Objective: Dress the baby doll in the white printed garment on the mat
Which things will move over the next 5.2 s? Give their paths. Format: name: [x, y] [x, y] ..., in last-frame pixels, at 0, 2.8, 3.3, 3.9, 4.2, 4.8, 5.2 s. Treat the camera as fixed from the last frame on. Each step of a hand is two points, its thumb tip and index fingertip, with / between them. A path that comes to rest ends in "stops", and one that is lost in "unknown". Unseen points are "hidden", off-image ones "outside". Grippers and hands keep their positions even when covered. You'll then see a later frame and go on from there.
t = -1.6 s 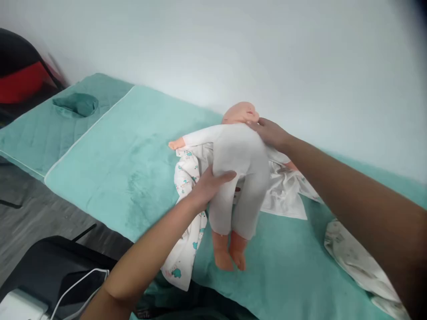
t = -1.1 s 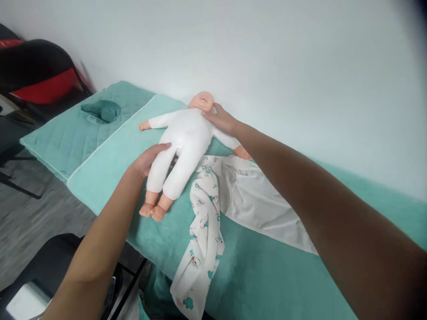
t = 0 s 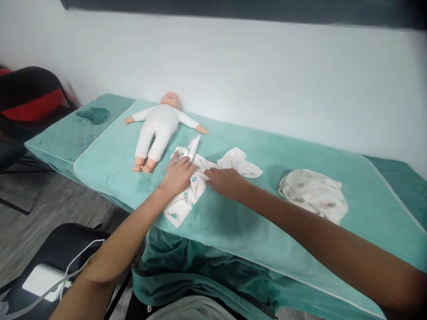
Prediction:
white garment with teal print: [195, 180] [54, 276] [52, 275] [53, 272] [52, 272] [49, 278] [48, 283]
left hand: [189, 172]/[195, 170] [67, 294]/[59, 279] [67, 289]/[61, 277] [68, 294]/[67, 274] [65, 293]/[60, 281] [66, 290]/[54, 280] [64, 296]/[51, 289]
right hand: [209, 181]/[208, 181] [191, 250]/[188, 253] stops

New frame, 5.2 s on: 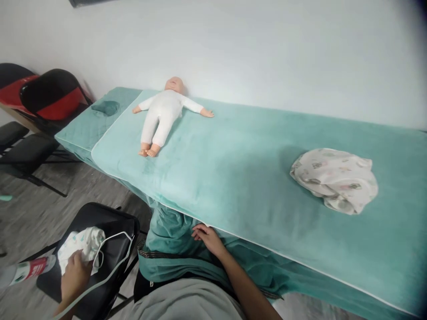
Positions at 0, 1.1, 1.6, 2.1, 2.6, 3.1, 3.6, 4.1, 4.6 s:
white garment with teal print: [80, 246] [89, 244] stops
green table cover skirt with dark trim: [187, 249] [198, 261] [200, 286] [202, 297] [214, 280] stops
left hand: [92, 257]/[83, 251] [150, 283]/[162, 278] [136, 315]/[142, 314] unknown
right hand: [194, 229]/[192, 231] [197, 318]/[198, 307] outside outside [261, 283]/[262, 290] [261, 274]/[268, 289] [258, 272]/[260, 281] [251, 261]/[247, 264] [228, 277]/[224, 283]

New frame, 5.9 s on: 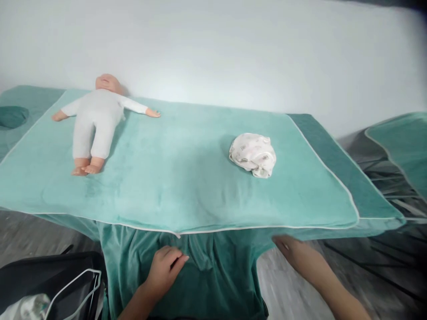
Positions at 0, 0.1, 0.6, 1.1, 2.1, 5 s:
white printed long-sleeved baby top: [253, 154] [253, 154] [244, 146] [195, 167] [169, 178] hidden
left hand: [185, 255]/[183, 263] [189, 259]/[187, 265] [186, 251]/[187, 255] [197, 191]/[179, 163] [166, 187]/[151, 167] unknown

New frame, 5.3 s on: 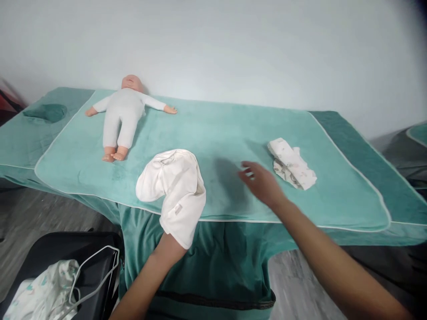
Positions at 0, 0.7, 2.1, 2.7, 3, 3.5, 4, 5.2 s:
white printed long-sleeved baby top: hidden [188, 181] [192, 143] [198, 157] [195, 159] [195, 158] [195, 152] [194, 150]
right hand: [241, 170]/[243, 163] [204, 157]/[200, 156] [247, 127]/[239, 127] [228, 143]/[221, 136] [201, 149]/[203, 142] [205, 143]/[206, 136] [205, 141]/[206, 129] [194, 141]/[196, 132]

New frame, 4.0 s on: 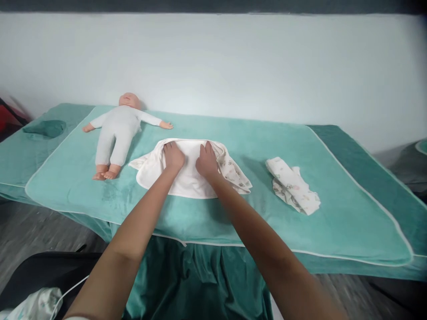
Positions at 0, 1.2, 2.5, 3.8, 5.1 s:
left hand: [176, 152]/[173, 144] [184, 160]/[178, 152] [173, 191]/[170, 192] [171, 186]/[169, 190] [171, 187]/[169, 190]
right hand: [200, 158]/[202, 146] [189, 158]/[191, 148] [232, 175]/[231, 171] [253, 149]/[255, 149] [218, 152]/[217, 154]

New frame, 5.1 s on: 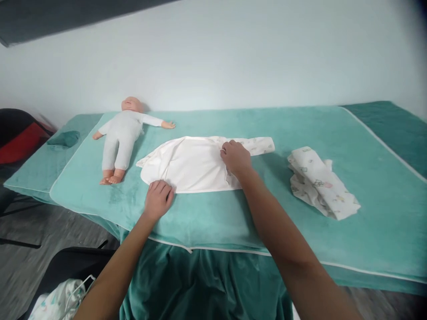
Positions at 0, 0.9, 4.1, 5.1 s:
white printed long-sleeved baby top: [197, 164] [202, 163] [205, 165] [209, 165]
left hand: [173, 190]/[172, 193] [255, 178]/[249, 176] [142, 164]/[149, 160] [147, 156]/[155, 153]
right hand: [222, 150]/[222, 151] [239, 141]/[240, 137] [175, 154]/[178, 144] [180, 144]/[188, 154]

